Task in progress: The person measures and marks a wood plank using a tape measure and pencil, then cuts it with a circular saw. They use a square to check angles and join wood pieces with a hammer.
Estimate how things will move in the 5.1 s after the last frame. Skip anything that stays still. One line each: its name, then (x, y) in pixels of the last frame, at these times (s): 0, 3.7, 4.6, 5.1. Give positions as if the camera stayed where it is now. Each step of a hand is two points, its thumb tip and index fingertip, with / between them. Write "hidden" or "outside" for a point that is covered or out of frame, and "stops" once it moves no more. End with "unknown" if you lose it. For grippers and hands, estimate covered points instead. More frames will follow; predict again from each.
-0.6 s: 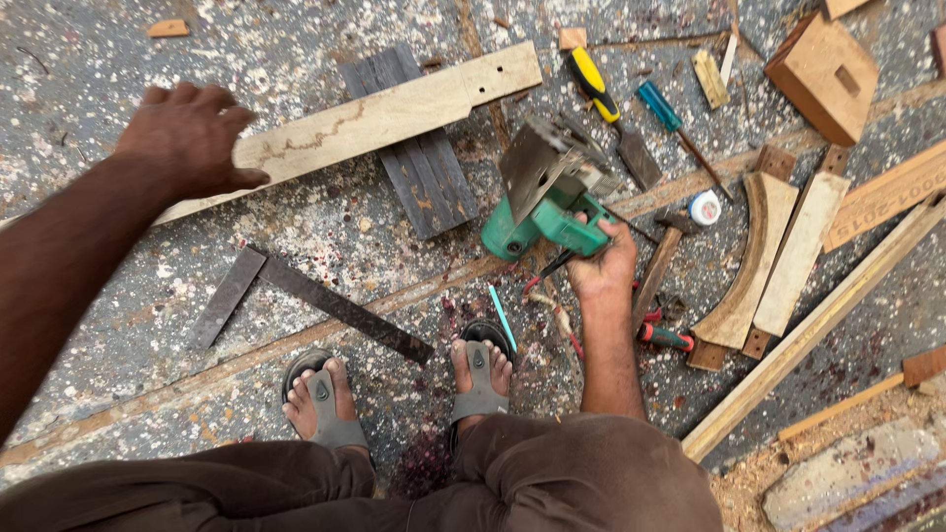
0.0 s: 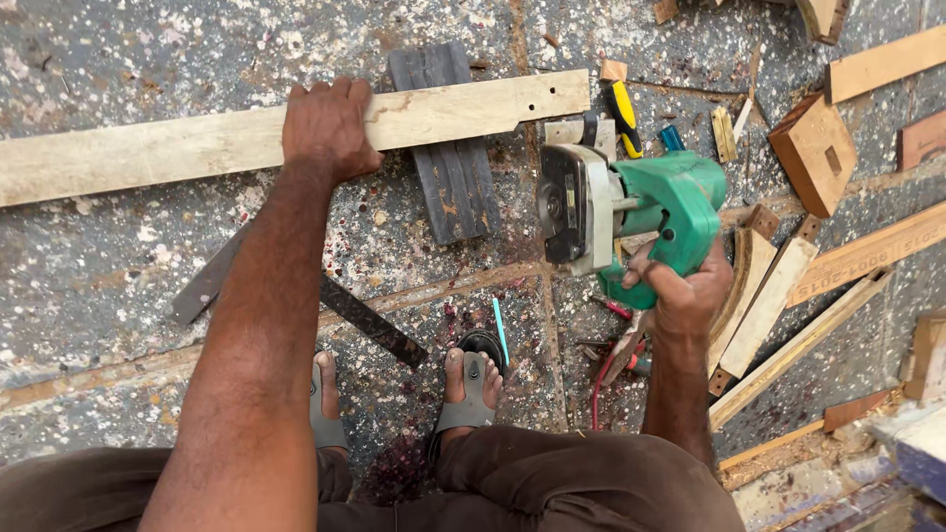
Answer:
long pale wooden plank: (244, 142) hidden (469, 101) (440, 119)
green circular saw: (628, 210) (588, 120) (593, 104) (647, 140)
right hand: (649, 257)/(665, 219) (630, 166)/(628, 150) (631, 139)/(629, 128) (693, 189)/(687, 190)

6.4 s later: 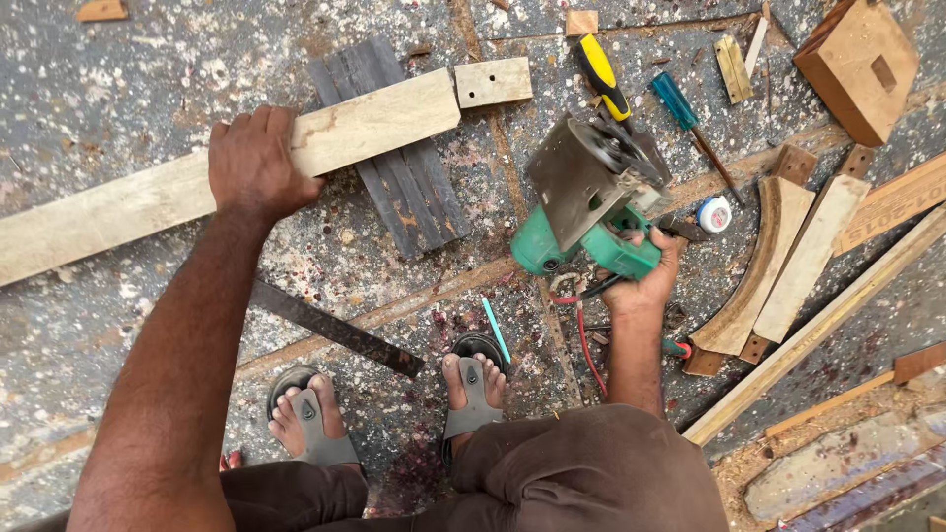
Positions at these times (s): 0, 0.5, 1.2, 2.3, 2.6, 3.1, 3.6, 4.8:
long pale wooden plank: (192, 188) (215, 190) outside (187, 172) (186, 167) (192, 175) stops
turquoise pencil: (497, 330) (497, 330) (506, 337) (496, 333) (484, 332) (498, 327) (638, 376) (738, 228)
dark metal try square: (303, 315) (303, 315) (303, 315) (303, 315) (303, 315) (278, 341) (337, 333) (303, 313)
wooden-handled hammer: (683, 232) (683, 232) (683, 232) (683, 232) (683, 232) (683, 232) (668, 296) (674, 296)
left hand: (313, 186)/(287, 129) (325, 182)/(282, 148) (165, 73)/(41, 7) outside outside (219, 292)/(214, 303) (343, 333)/(329, 337) (350, 347)/(332, 339)
right hand: (656, 233)/(645, 233) (678, 240)/(639, 250) (526, 361)/(510, 368) (495, 358)/(494, 363) (489, 352)/(499, 349) (496, 344)/(507, 334) (628, 373)/(632, 363) (724, 226)/(753, 224)

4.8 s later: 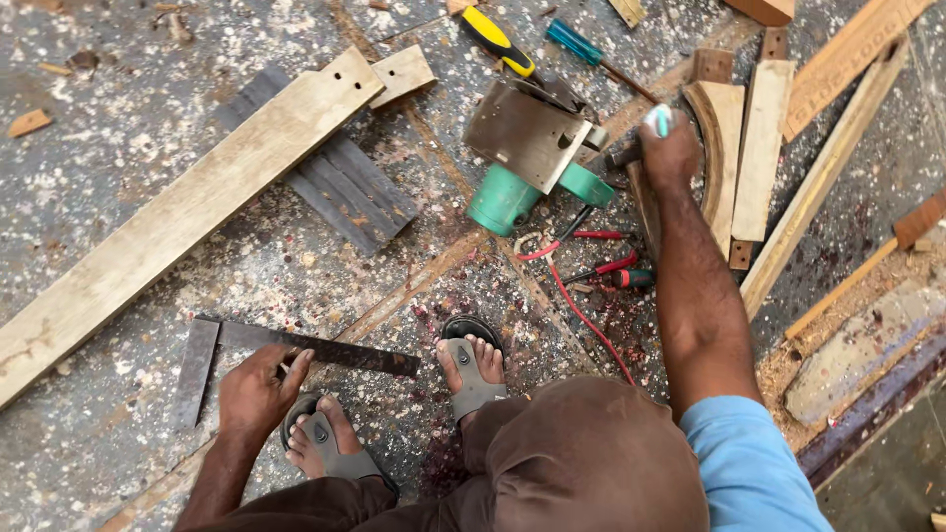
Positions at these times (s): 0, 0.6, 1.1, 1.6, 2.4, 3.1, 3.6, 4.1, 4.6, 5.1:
turquoise pencil: (662, 123) (454, 351) (155, 341) (248, 235) (294, 154) (272, 140) (260, 128) (339, 31) stops
dark metal try square: (266, 340) (224, 332) stops
small white and blue tape measure: (658, 118) (457, 341) (220, 295) (260, 284) (338, 183) (334, 160) (323, 149) (376, 50) stops
left hand: (309, 354)/(293, 353) (342, 378)/(338, 361) (129, 382)/(115, 355) (155, 345)/(155, 338) outside outside/(0, 372) outside/(11, 382) (22, 324)/(29, 326) (302, 171)/(263, 120) (351, 166)/(302, 125)
right hand: (645, 125)/(675, 113) (446, 375)/(417, 328) (183, 380)/(105, 324) (190, 239)/(225, 231) (282, 194)/(302, 185) (265, 186)/(285, 166) (256, 174)/(276, 151) (318, 88)/(341, 54) stops

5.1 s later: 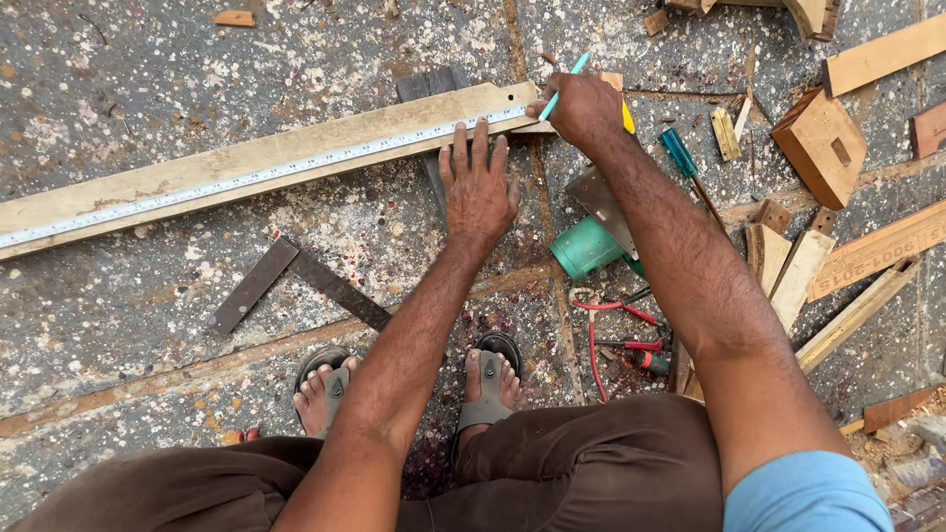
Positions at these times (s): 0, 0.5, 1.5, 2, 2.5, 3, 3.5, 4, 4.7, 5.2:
turquoise pencil: (563, 87) (561, 88) (518, 93) (516, 97) (516, 101) (513, 101) (514, 99) (512, 101) (489, 126) (518, 172)
dark metal try square: (315, 273) (315, 273) (315, 273) (315, 273) (315, 273) (315, 273) (315, 273) (315, 273) (315, 273) (369, 302)
small white and blue tape measure: (554, 111) (551, 113) (517, 133) (515, 136) (516, 136) (514, 137) (514, 136) (512, 136) (503, 133) (521, 206)
left hand: (516, 186)/(496, 140) (520, 189)/(495, 173) (521, 195)/(494, 187) (520, 196)/(493, 185) (520, 196)/(492, 185) (522, 196)/(492, 183) (522, 196)/(492, 184) (520, 198)/(492, 184) (507, 218)/(497, 204) (357, 305)/(315, 291)
right hand: (527, 115)/(553, 104) (523, 117)/(553, 106) (497, 103)/(497, 101) (498, 109)/(496, 102) (498, 110)/(497, 106) (494, 110)/(495, 107) (494, 108)/(497, 107) (495, 108)/(494, 104) (480, 137)/(492, 125) (479, 191)/(493, 192)

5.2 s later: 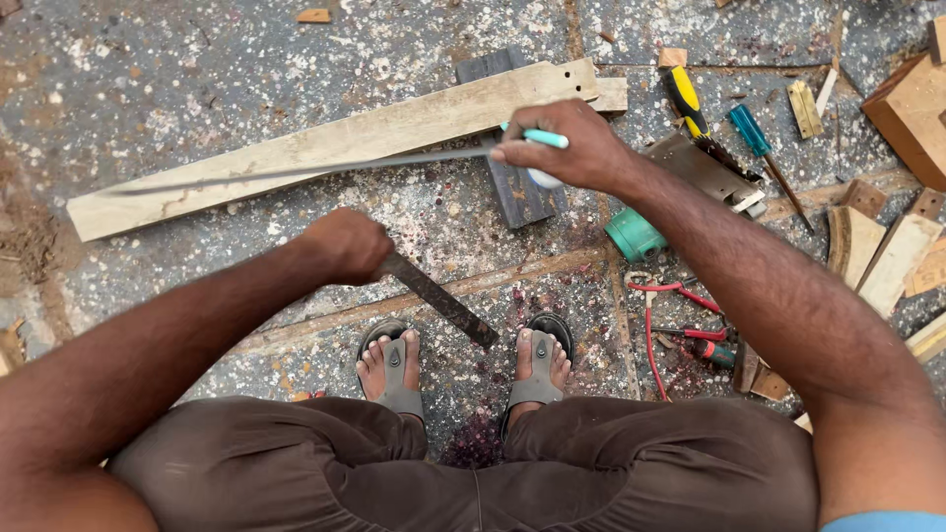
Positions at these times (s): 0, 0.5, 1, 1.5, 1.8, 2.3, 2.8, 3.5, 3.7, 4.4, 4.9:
turquoise pencil: (537, 136) (585, 311) (561, 287) (577, 218) (568, 194) (578, 194) (614, 164) (566, 75) (558, 75) (565, 88) (571, 111)
dark metal try square: (406, 273) (384, 263) (411, 272) (515, 115) stops
small white and blue tape measure: (544, 173) (585, 332) (591, 314) (577, 308) stops
left hand: (389, 272)/(351, 259) (348, 288)/(313, 259) (374, 260)/(368, 235) (468, 100)/(462, 62) (471, 85)/(463, 44) (462, 80)/(458, 40) (465, 75)/(461, 35) stops
right hand: (497, 157)/(513, 158) (564, 311)/(576, 304) (548, 286)/(546, 270) (551, 215)/(553, 190) (545, 196)/(552, 172) (557, 196)/(561, 173) (589, 160)/(596, 137) (552, 72)/(549, 56) (545, 74)/(543, 57) (551, 85)/(548, 71) (556, 103)/(549, 95)

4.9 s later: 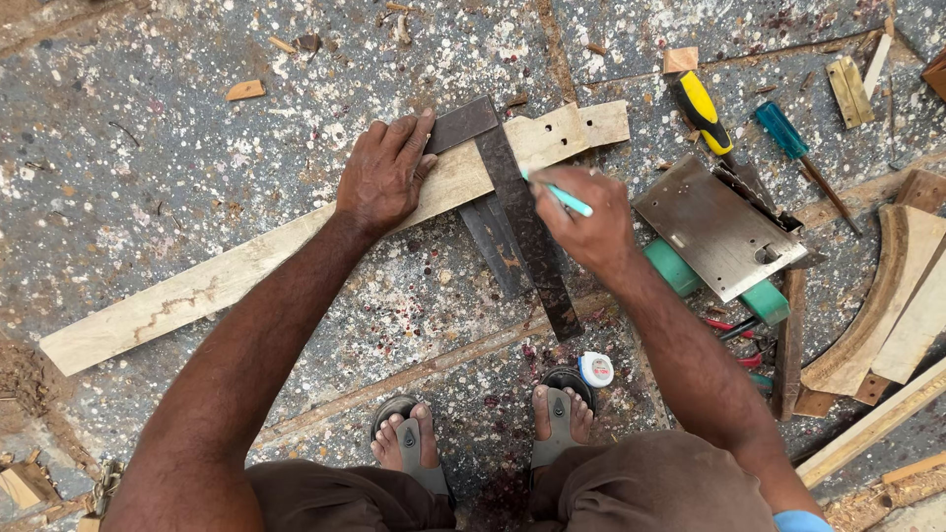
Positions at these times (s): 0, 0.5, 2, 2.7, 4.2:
long pale wooden plank: (307, 241) (307, 241) (348, 299) (335, 287) (337, 240)
green circular saw: (717, 239) (717, 239) (717, 239) (717, 239) (718, 208)
turquoise pencil: (559, 194) (557, 236) (526, 376) (528, 371) (444, 330)
dark metal try square: (498, 163) (504, 154) (468, 325) (469, 320) (484, 324)
left hand: (435, 162)/(427, 113) (438, 160)/(419, 102) (342, 316)/(352, 275) (349, 302)/(348, 267) (422, 232)/(402, 162)
right hand: (539, 189)/(532, 174) (542, 262)/(549, 215) (523, 393)/(512, 359) (524, 388)/(514, 355) (792, 246)/(764, 245)

